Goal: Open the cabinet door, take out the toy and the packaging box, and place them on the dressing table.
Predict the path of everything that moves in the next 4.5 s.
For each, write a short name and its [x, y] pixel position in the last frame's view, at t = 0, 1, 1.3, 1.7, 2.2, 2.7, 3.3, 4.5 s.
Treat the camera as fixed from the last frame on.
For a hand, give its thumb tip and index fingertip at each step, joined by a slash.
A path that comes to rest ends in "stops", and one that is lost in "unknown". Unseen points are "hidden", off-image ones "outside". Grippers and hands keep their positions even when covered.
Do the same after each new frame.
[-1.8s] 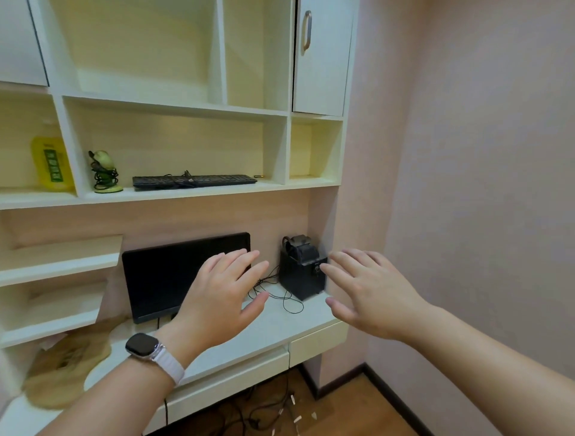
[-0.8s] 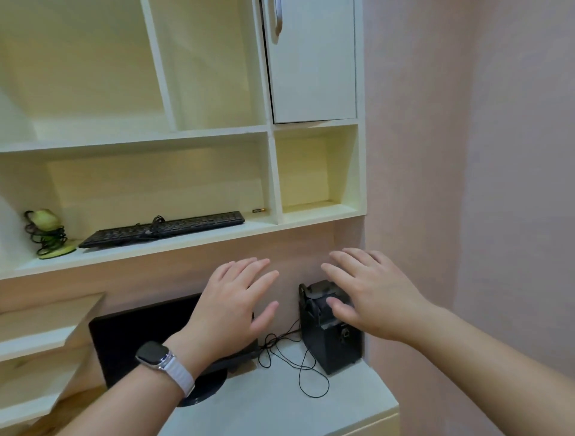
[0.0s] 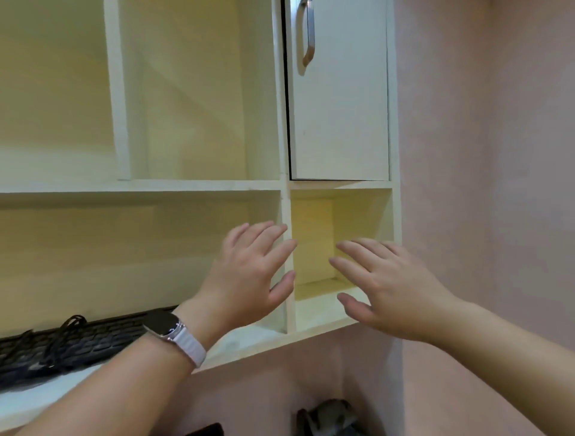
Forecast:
white cabinet door with metal handle: [339, 81] [342, 70] [352, 64] [383, 53] [450, 53] [462, 63] [483, 81] [483, 81]
white and purple toy: hidden hidden hidden [342, 156] [342, 156] [342, 156] [342, 156] [323, 143]
left hand: [290, 273]/[289, 245] [276, 220]/[280, 186] [284, 223]/[281, 188] [293, 218]/[286, 201] [293, 217]/[284, 202] [293, 216]/[296, 192] [323, 152]/[318, 129] [297, 149]/[292, 150]
right hand: [344, 294]/[340, 263] [301, 174]/[300, 162] [312, 170]/[311, 162] [351, 159]/[349, 152] [475, 148]/[476, 146] [502, 159]/[503, 150] [361, 154]/[359, 135] [318, 157]/[325, 140]

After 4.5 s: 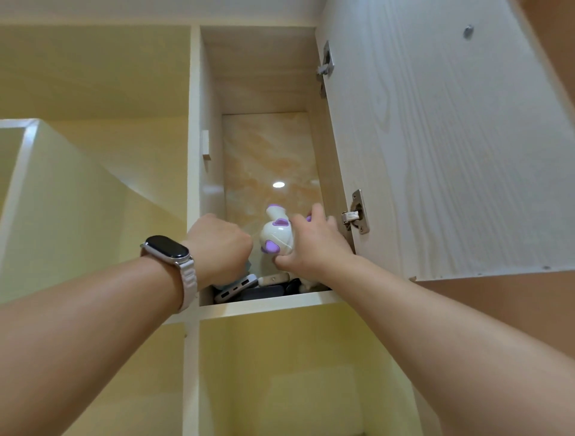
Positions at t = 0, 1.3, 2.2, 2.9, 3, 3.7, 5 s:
white and purple toy: [284, 236] [283, 261] hidden hidden hidden hidden hidden
light blue packaging box: [246, 266] [205, 265] outside hidden hidden hidden hidden
left hand: [243, 251]/[227, 255] [183, 305]/[177, 275] unknown
right hand: [276, 256]/[291, 231] [264, 270]/[281, 234] unknown

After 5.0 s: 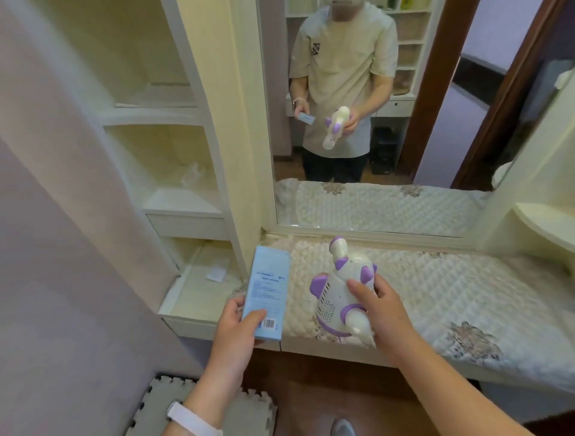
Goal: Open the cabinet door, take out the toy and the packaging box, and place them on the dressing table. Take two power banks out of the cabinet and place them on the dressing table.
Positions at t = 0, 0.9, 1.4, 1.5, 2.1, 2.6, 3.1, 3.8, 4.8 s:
white and purple toy: [343, 296] [325, 254] [314, 251] [318, 253] [322, 253] [311, 255] [311, 255] [311, 255] hidden
light blue packaging box: [268, 292] [281, 258] [280, 254] [281, 255] [283, 259] [278, 258] [278, 258] [278, 258] hidden
left hand: [262, 312]/[258, 302] [283, 258]/[278, 255] [278, 254]/[277, 250] [278, 253]/[278, 249] [278, 260]/[280, 252] [292, 261]/[283, 252] [309, 292]/[293, 285] outside unknown
right hand: [347, 280]/[346, 272] [326, 236]/[324, 236] [316, 231]/[311, 237] [321, 231]/[315, 239] [330, 240]/[334, 239] [337, 239]/[335, 232] [330, 276]/[320, 269] outside unknown

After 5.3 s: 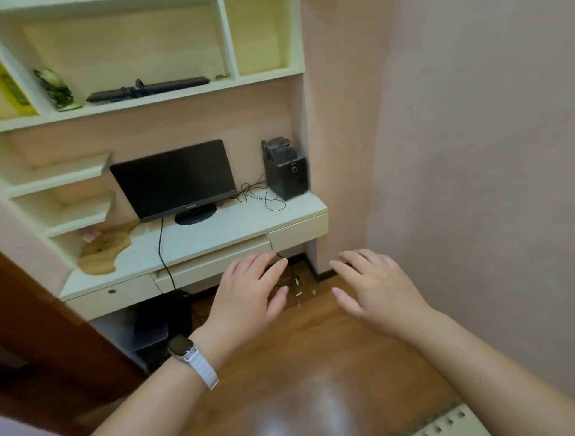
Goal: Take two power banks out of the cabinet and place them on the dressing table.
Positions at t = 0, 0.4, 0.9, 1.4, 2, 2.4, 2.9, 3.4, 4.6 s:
left hand: [283, 289]/[281, 262] [264, 238]/[264, 223] [250, 182]/[252, 174] [267, 152]/[267, 144] [278, 97]/[275, 89] [262, 26]/[259, 14] outside outside outside
right hand: [337, 288]/[337, 267] [305, 234]/[308, 221] [279, 175]/[284, 168] [289, 145]/[291, 140] [297, 89]/[295, 82] [281, 25]/[280, 15] outside outside outside

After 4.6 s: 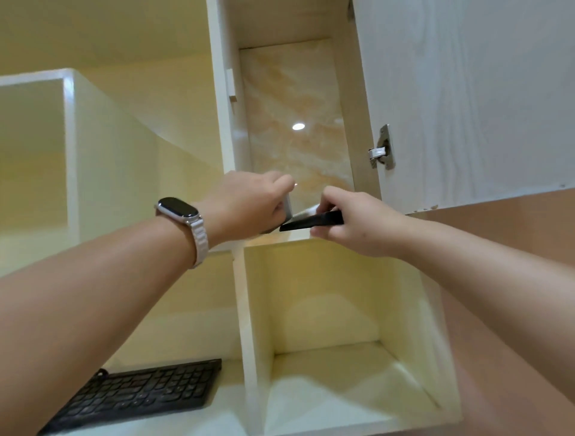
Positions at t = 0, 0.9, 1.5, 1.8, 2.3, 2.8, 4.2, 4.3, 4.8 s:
white power bank: [284, 209] [238, 212] [262, 301] [257, 394] outside hidden hidden hidden hidden
black power bank: [312, 220] [340, 207] [367, 285] [370, 393] outside hidden hidden hidden hidden
left hand: [277, 200]/[277, 195] [233, 222]/[233, 200] [271, 309]/[258, 292] [265, 393]/[249, 375] outside unknown
right hand: [309, 229]/[323, 217] [359, 213]/[368, 207] [379, 314]/[380, 300] outside/[385, 421] outside unknown

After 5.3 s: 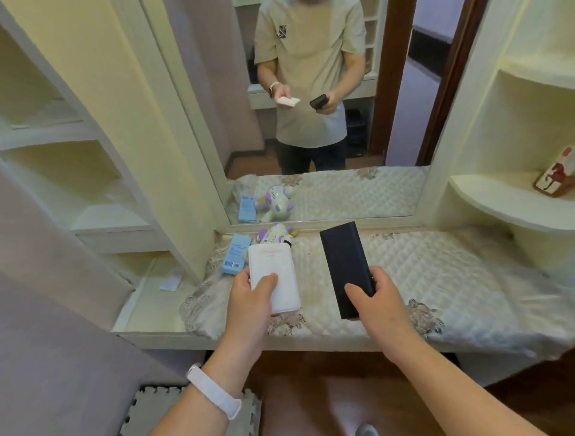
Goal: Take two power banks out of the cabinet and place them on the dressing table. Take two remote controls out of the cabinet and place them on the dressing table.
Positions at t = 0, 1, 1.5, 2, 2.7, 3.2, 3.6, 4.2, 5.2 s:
white power bank: [274, 278] [317, 261] [314, 257] [314, 257] [310, 257] [310, 257] [310, 257] hidden hidden
black power bank: [348, 270] [357, 258] [341, 256] [338, 258] [332, 252] [332, 252] hidden hidden hidden
left hand: [272, 274]/[265, 264] [315, 257]/[312, 251] [310, 253]/[307, 245] [314, 261]/[304, 250] [320, 263]/[306, 256] [269, 326]/[251, 316] outside unknown
right hand: [347, 284]/[350, 275] [356, 252]/[356, 252] [338, 251]/[340, 250] [341, 254]/[344, 252] [341, 254]/[335, 253] [291, 299]/[280, 287] outside unknown

